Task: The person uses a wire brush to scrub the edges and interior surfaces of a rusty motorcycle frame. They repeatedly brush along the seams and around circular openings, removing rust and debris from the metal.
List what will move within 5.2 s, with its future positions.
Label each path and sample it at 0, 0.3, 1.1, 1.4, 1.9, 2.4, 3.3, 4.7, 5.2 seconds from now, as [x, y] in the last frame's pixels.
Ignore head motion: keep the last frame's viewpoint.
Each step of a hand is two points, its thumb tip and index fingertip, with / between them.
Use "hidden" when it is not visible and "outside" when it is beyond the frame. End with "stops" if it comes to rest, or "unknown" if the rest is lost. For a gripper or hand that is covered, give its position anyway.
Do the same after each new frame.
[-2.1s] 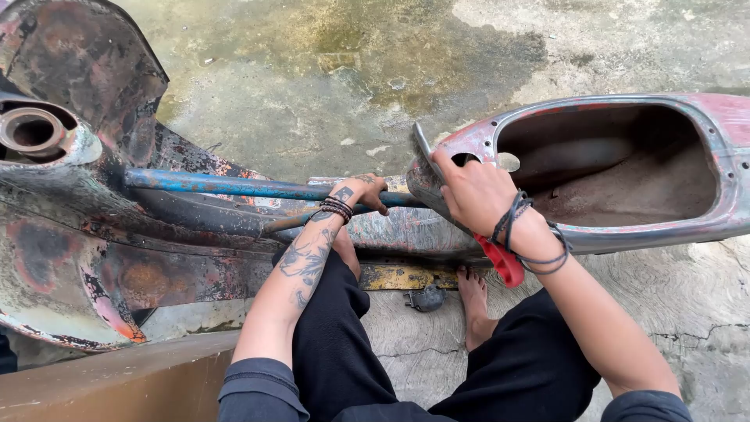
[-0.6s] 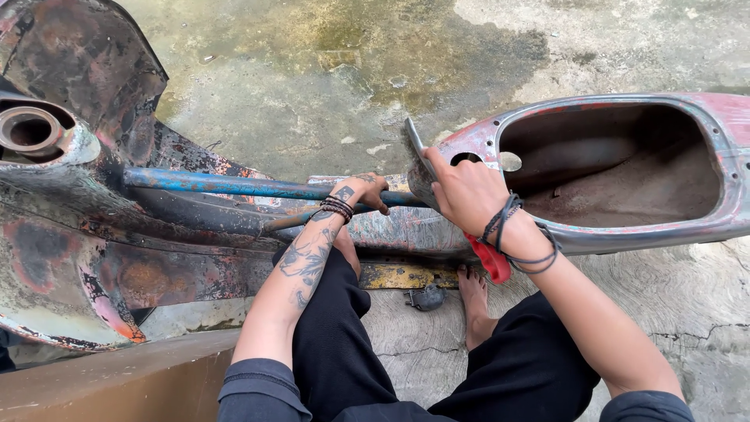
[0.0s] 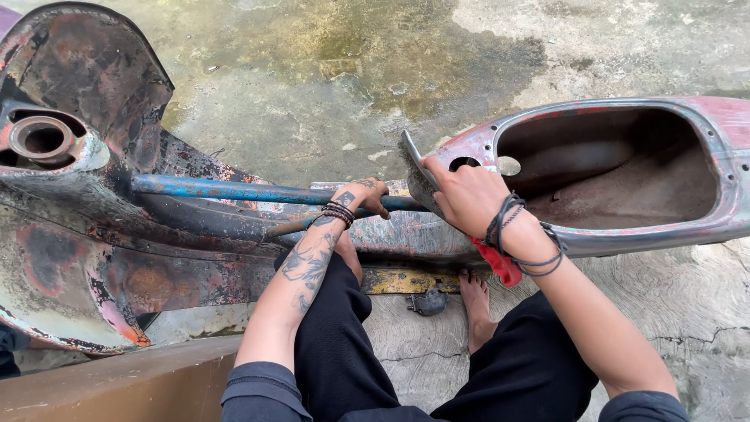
wire brush with red handle: [457, 207] [446, 194] [450, 189] [460, 203] [466, 209] [460, 200] [458, 169] [443, 135] [438, 147]
left hand: [390, 218]/[384, 202] [389, 217]/[385, 202] [390, 218]/[386, 202] [390, 218]/[385, 202] [390, 219]/[385, 202] [390, 218]/[384, 201] [391, 219]/[386, 202] [406, 170]/[402, 167] [409, 177]/[404, 173]
right hand: [438, 194]/[432, 166] [430, 182]/[424, 153] [437, 177]/[431, 146] [443, 190]/[438, 163] [449, 196]/[445, 170] [440, 189]/[435, 162] [451, 177]/[456, 156] [482, 101]/[494, 71] [449, 143]/[456, 128]

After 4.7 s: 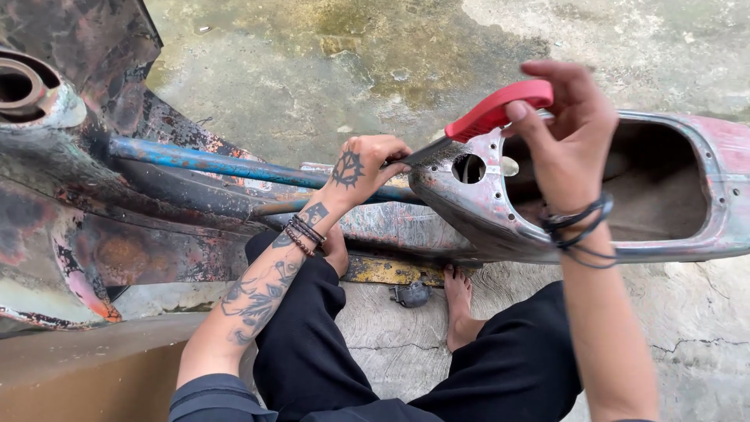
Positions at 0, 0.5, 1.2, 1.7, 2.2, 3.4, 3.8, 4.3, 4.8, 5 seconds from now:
wire brush with red handle: [457, 132] [449, 144] [442, 146] [460, 138] [458, 139] [480, 137] [464, 142] [453, 145] [430, 161] [414, 164]
left hand: [411, 164]/[408, 160] [414, 171]/[409, 166] [410, 169]/[406, 167] [415, 171]/[412, 165] [408, 167]/[405, 162] [423, 162]/[420, 158] [412, 161]/[409, 157] [406, 163]/[405, 158] [406, 169]/[401, 169] [401, 174]/[396, 169]
right hand: [507, 101]/[523, 71] [463, 141]/[471, 126] [453, 141]/[456, 116] [477, 129]/[477, 114] [477, 136]/[477, 125] [509, 135]/[512, 120] [491, 142]/[491, 128] [476, 147]/[476, 134] [440, 166]/[438, 155] [424, 169]/[423, 160]

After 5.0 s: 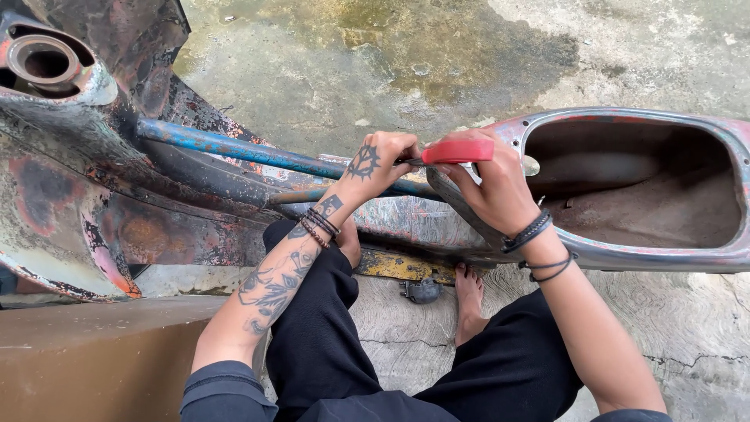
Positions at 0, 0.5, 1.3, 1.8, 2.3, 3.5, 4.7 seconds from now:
wire brush with red handle: [431, 156] [432, 148] [431, 149] [428, 149] [444, 143] [421, 152] [428, 150]
right hand: [443, 161]/[442, 152] [441, 153]/[444, 144] [439, 153]/[441, 146] [436, 152]/[437, 144] [469, 149]/[472, 140] [432, 160]/[432, 147] [440, 155]/[443, 146]

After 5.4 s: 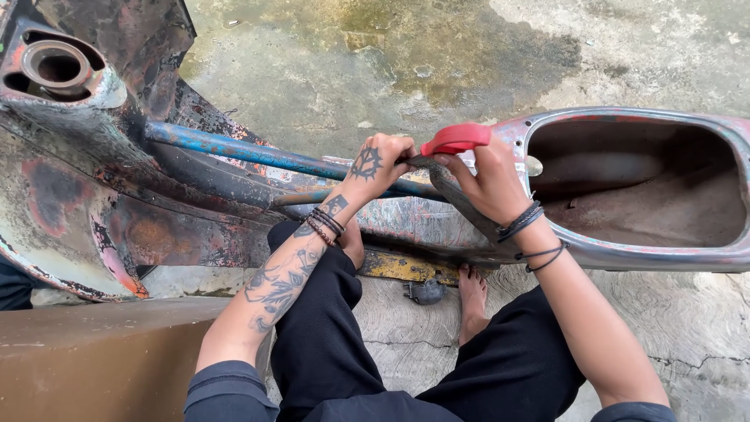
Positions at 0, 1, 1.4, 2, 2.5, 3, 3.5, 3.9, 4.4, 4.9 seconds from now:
wire brush with red handle: [430, 150] [444, 144] [449, 143] [464, 135] [457, 141] [427, 147] [426, 147] [434, 189] [421, 211] [415, 192]
left hand: [415, 165]/[411, 163] [422, 165]/[418, 162] [420, 164]/[416, 160] [425, 160]/[421, 155] [425, 159]/[422, 157] [416, 164]/[412, 160] [410, 163]/[408, 161] [412, 131]/[413, 133] [424, 149]/[422, 156] [423, 155]/[411, 167]
right hand: [440, 155]/[441, 147] [464, 150]/[468, 142] [469, 143]/[470, 135] [489, 135]/[491, 128] [474, 145]/[475, 134] [437, 155]/[440, 142] [433, 152]/[435, 142] [470, 251]/[462, 182] [409, 250]/[395, 254] [411, 217]/[397, 229]

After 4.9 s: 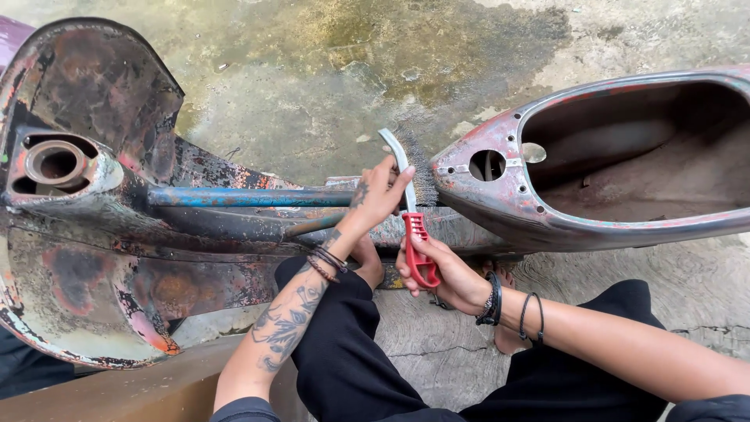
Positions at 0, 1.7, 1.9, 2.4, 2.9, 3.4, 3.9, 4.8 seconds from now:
wire brush with red handle: [412, 206] [391, 205] [394, 200] [395, 200] [400, 205] stops

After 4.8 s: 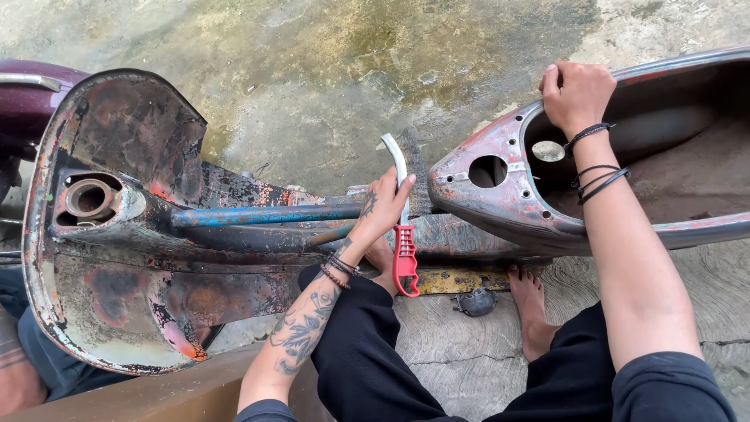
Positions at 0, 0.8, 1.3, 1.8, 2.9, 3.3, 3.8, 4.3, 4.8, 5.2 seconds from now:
wire brush with red handle: [405, 211] [407, 205] [407, 193] [405, 188] [401, 193] [400, 201] [398, 201] [397, 208] [405, 201] [408, 202]
left hand: [413, 176]/[405, 189] [411, 169]/[404, 181] [411, 157]/[405, 170] [408, 155]/[402, 163] [407, 161]/[398, 173] [410, 166]/[403, 177] [411, 166]/[400, 179] [414, 173]/[402, 184] [418, 165]/[408, 175] [419, 168]/[412, 175]

